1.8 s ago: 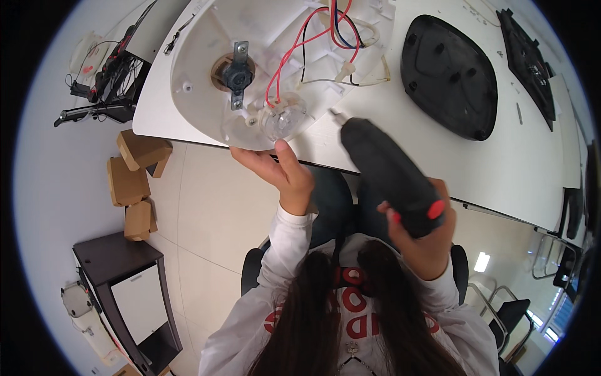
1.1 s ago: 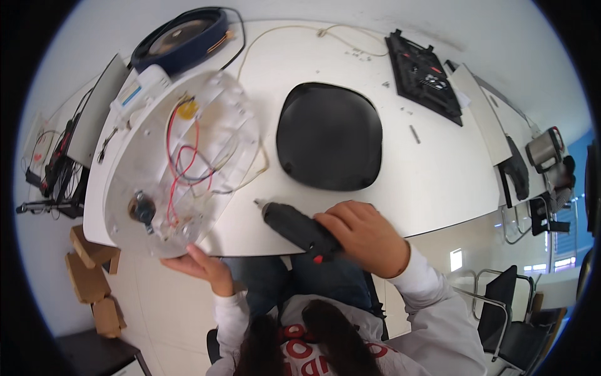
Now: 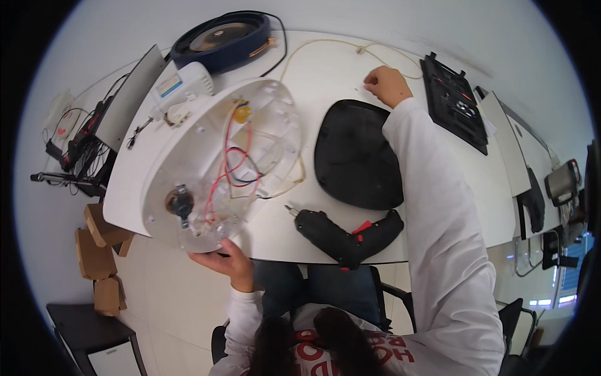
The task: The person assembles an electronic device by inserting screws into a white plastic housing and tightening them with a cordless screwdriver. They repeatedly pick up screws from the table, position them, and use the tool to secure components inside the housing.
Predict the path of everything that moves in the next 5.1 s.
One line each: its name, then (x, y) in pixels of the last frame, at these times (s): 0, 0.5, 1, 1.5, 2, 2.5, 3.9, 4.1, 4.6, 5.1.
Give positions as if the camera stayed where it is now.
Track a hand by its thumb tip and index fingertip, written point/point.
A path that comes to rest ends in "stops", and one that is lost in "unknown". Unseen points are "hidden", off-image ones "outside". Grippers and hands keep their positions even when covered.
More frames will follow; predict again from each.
black and red cordless screwdriver: (344, 243) (344, 243) (344, 243) (344, 243) (344, 243) (344, 243) (344, 243) (344, 243) (349, 231) (337, 264)
white plastic housing with wires: (224, 164) (227, 167) (214, 176) (211, 179) (210, 183) (214, 183) stops
left hand: (221, 238)/(189, 234) (234, 238)/(192, 234) (223, 238)/(186, 227) (215, 239)/(188, 225) (219, 242)/(187, 227) (217, 242)/(187, 225) (228, 241)/(184, 237) (228, 242)/(183, 238) (227, 240)/(183, 237) (219, 242)/(183, 236)
right hand: (366, 88)/(368, 85) (359, 87)/(362, 85) (339, 194)/(336, 185) (232, 250)/(234, 244) (226, 248)/(231, 242) (225, 248)/(233, 245) (237, 247)/(236, 241) (262, 260)/(256, 249) (384, 253)/(359, 222) (341, 295)/(338, 268)

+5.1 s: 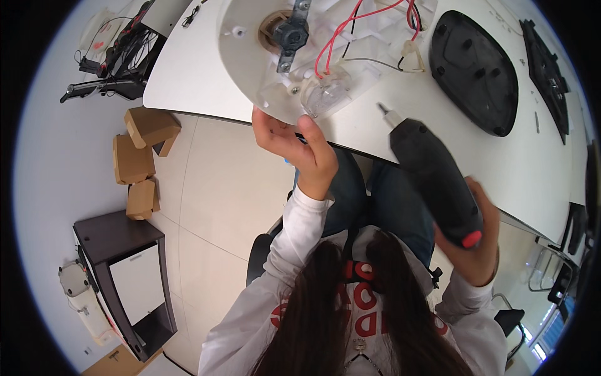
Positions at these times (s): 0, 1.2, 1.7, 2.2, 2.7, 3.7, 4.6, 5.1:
black and red cordless screwdriver: (439, 183) (385, 180) (383, 177) (375, 188) (373, 188) (370, 188) (361, 187) (372, 177)
left hand: (307, 116)/(255, 102) (305, 113)/(265, 99) (306, 113)/(266, 97) (303, 113)/(264, 99) (304, 112)/(263, 99) (306, 111)/(265, 96) stops
right hand: (438, 222)/(452, 186) (381, 218)/(383, 181) (379, 214)/(382, 180) (378, 225)/(380, 199) (372, 237)/(384, 197) (368, 237)/(385, 195) (362, 236)/(380, 193) (373, 228)/(388, 191)

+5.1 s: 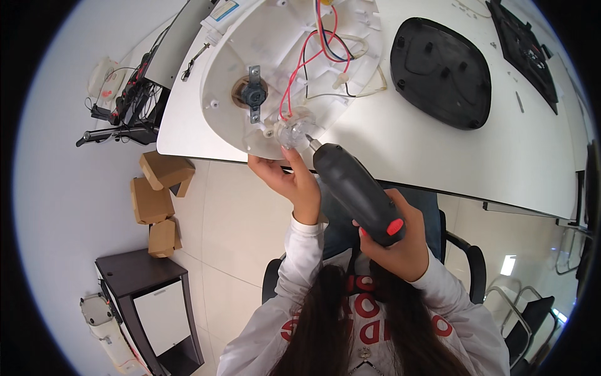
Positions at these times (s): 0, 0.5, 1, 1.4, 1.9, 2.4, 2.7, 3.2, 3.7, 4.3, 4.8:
black and red cordless screwdriver: (360, 195) (356, 188) (353, 191) (352, 190) (433, 177) (415, 170) (423, 156) (427, 157) (439, 163) stops
white plastic housing with wires: (293, 71) (295, 67) (294, 67) (293, 67) (298, 64) (303, 61) (306, 59) (307, 58) (307, 57) (298, 57) (299, 57)
left hand: (286, 146)/(258, 137) (283, 147)/(257, 138) (283, 146)/(256, 138) (284, 147)/(256, 139) (301, 143)/(261, 134) (286, 139)/(258, 132) (290, 136)/(258, 129) (289, 135)/(258, 131) (291, 137)/(260, 134) (293, 143)/(260, 135) (296, 142)/(263, 133)
right hand: (361, 239)/(369, 204) (363, 226)/(366, 197) (358, 231)/(366, 196) (358, 230)/(364, 195) (426, 227)/(436, 184) (437, 203)/(442, 159) (441, 188)/(447, 140) (456, 186)/(464, 145) (517, 85)/(519, 76) (511, 75)/(511, 74) (511, 75)/(513, 74)

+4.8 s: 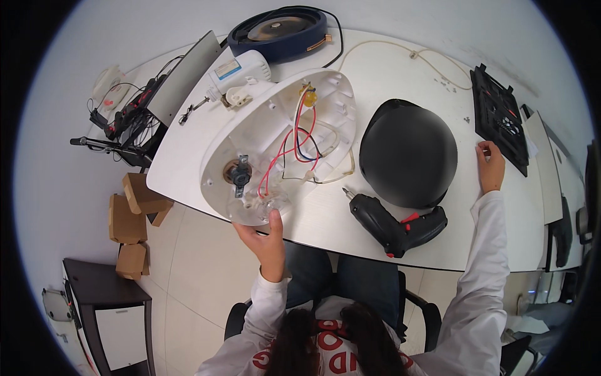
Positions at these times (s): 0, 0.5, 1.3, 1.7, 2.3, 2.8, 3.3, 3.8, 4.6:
white plastic housing with wires: (279, 146) (282, 147) (297, 162) stops
left hand: (269, 209)/(242, 197) (280, 208)/(245, 196) (254, 302)/(242, 292) (290, 352)/(293, 341) (296, 351)/(294, 350) (307, 340)/(306, 336) (394, 314)/(388, 300) (416, 330)/(413, 316) (279, 327)/(280, 313)
right hand: (480, 147)/(482, 146) (481, 148)/(483, 143) (315, 239)/(303, 218) (284, 263)/(272, 247) (377, 263)/(369, 245) (444, 336)/(448, 322) outside/(416, 375) outside/(434, 362) (419, 373)/(441, 357)

